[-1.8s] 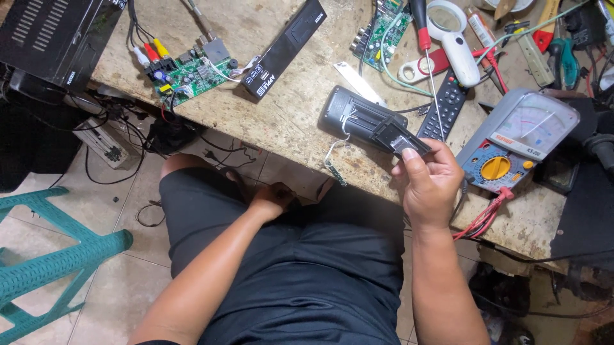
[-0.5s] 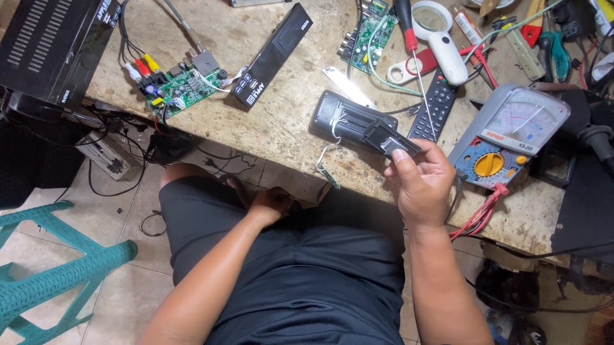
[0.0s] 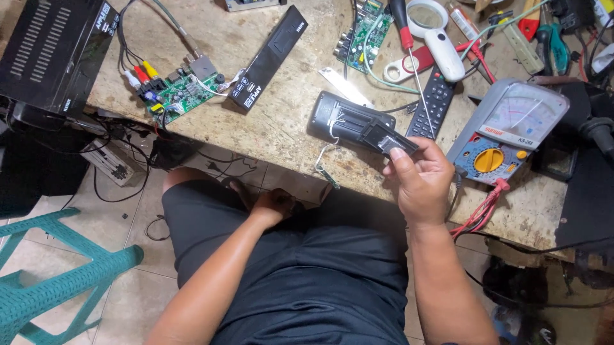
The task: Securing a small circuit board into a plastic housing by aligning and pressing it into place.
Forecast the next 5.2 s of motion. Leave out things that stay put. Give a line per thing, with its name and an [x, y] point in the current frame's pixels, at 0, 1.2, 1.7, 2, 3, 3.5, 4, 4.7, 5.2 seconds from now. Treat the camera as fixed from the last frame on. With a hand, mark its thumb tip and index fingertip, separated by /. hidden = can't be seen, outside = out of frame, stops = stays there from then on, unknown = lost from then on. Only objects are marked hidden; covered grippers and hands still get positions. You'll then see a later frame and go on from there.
small green circuit board with white wires: [327, 177] [327, 177] [330, 184] [334, 178] [333, 133] stops
left hand: [292, 201]/[289, 197] [345, 192]/[321, 166] [348, 194]/[319, 171] [355, 193]/[323, 160] [350, 144]/[309, 108] [352, 145]/[314, 113] stops

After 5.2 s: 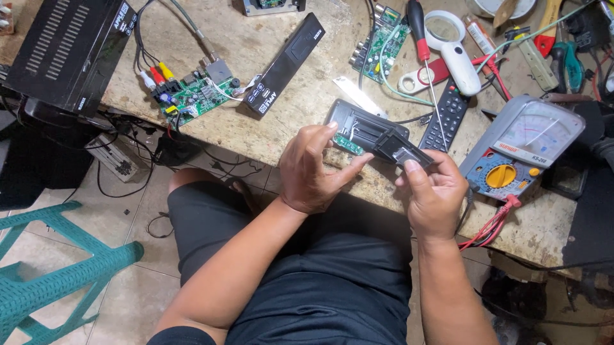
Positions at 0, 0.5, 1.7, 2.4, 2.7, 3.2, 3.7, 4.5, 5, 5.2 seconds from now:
small green circuit board with white wires: [348, 145] [348, 145] [335, 151] [322, 154] [320, 152] [321, 164] [317, 176] [314, 178] [325, 186] [327, 185]
flat black plastic cover: [403, 152] [402, 153] [386, 181] stops
left hand: [368, 155]/[335, 124] [369, 156]/[334, 124] [350, 171]/[311, 126] [334, 171]/[299, 133] [332, 168]/[297, 131] [335, 179]/[300, 140] [325, 193]/[300, 148] [319, 186]/[309, 163] [324, 184]/[316, 168] [324, 180]/[315, 164]
right hand: [407, 164]/[413, 154] [407, 164]/[413, 155] [400, 190]/[408, 175] [393, 188]/[402, 170] [391, 187]/[401, 169] [394, 185]/[404, 167] [404, 182]/[409, 167] stops

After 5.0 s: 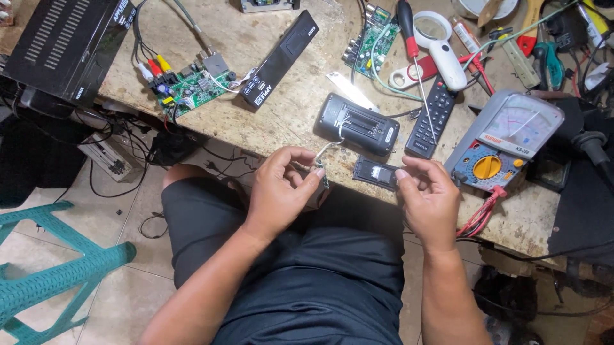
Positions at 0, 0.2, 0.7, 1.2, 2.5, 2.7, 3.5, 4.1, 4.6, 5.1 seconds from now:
flat black plastic cover: [376, 173] [376, 173] [377, 172] [376, 171] [378, 176] [385, 175] [359, 194] [370, 185] [391, 113] [384, 114]
left hand: [320, 174]/[312, 159] [320, 170]/[311, 154] [315, 166]/[308, 155] [356, 173]/[356, 159] [324, 202]/[312, 193] [340, 207]/[329, 199] [364, 204]/[362, 200] [381, 194]/[378, 189] [351, 150]/[338, 120] [349, 129]/[347, 105]
right hand: [400, 173]/[403, 159] [401, 171]/[404, 159] [408, 171]/[406, 159] [387, 181]/[396, 159] [385, 188]/[396, 172] [387, 186]/[401, 171] [361, 217]/[363, 203] [378, 203]/[377, 190] [397, 120]/[404, 111] [389, 123]/[396, 114]

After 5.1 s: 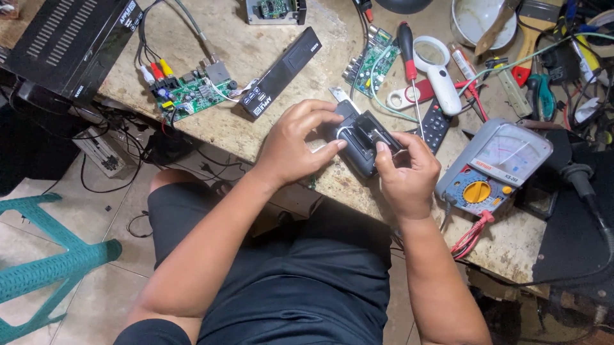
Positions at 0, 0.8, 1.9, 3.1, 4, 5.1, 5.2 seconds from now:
flat black plastic cover: [378, 133] [363, 132] [358, 132] stops
left hand: [342, 145]/[342, 122] [339, 147]/[340, 127] [334, 150]/[337, 138] stops
right hand: [382, 143]/[389, 134] [377, 144]/[378, 138] [370, 149]/[367, 144] [371, 150]/[365, 146] [372, 131]/[364, 134] [378, 128]/[363, 135] [379, 131]/[363, 134]

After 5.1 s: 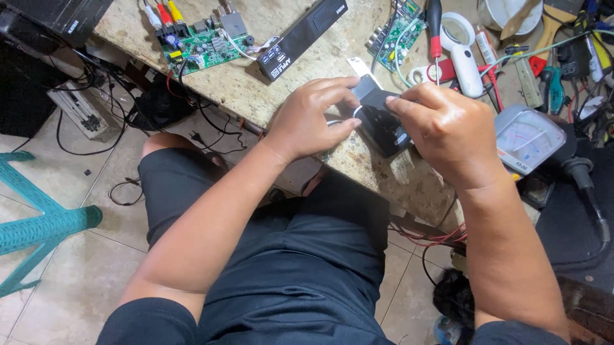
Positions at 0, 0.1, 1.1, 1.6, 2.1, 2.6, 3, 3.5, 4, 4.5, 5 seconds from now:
left hand: [356, 122]/[355, 111] [356, 122]/[355, 109] [359, 124]/[358, 74] [361, 115]/[358, 73] [349, 102]/[358, 79] [351, 105]/[357, 80] [350, 103]/[356, 84] [360, 119]/[356, 111] [357, 122]/[356, 109] [356, 120]/[359, 103] [355, 118]/[359, 105]
right hand: [405, 101]/[389, 107] [405, 104]/[389, 106] [404, 104]/[390, 106] [406, 107]/[389, 108] [406, 107]/[391, 108] [405, 105]/[390, 108] [404, 106]/[389, 109] [407, 108]/[389, 109] [400, 115]/[394, 112] [408, 108]/[402, 102] [405, 124]/[398, 123]

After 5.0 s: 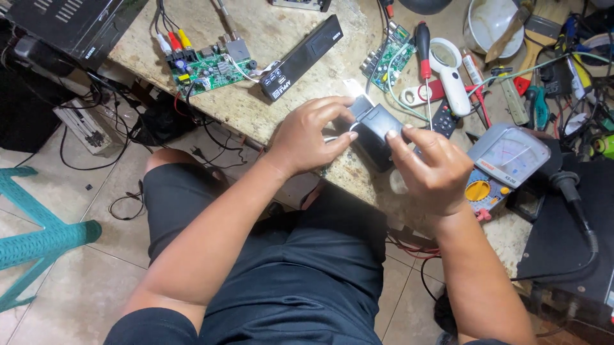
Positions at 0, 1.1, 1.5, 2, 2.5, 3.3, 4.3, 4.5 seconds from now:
flat black plastic cover: [382, 125] [391, 129] [389, 119] [391, 119] [386, 116] [381, 111] [395, 102] [396, 102]
black plastic housing with battery compartment: [374, 133] [375, 135] [381, 145] stops
left hand: [350, 136]/[354, 123] [356, 124]/[366, 105] [372, 123]/[376, 102] [374, 125]/[376, 103] [371, 122]/[373, 100] [366, 111]/[365, 96] [390, 119]/[376, 90] [393, 120]/[379, 91]
right hand: [397, 141]/[391, 140] [396, 137]/[401, 123] [399, 134]/[408, 116] [401, 131]/[408, 118] [399, 127]/[406, 111] [392, 120]/[401, 107] [391, 129]/[405, 111] [396, 131]/[407, 117]

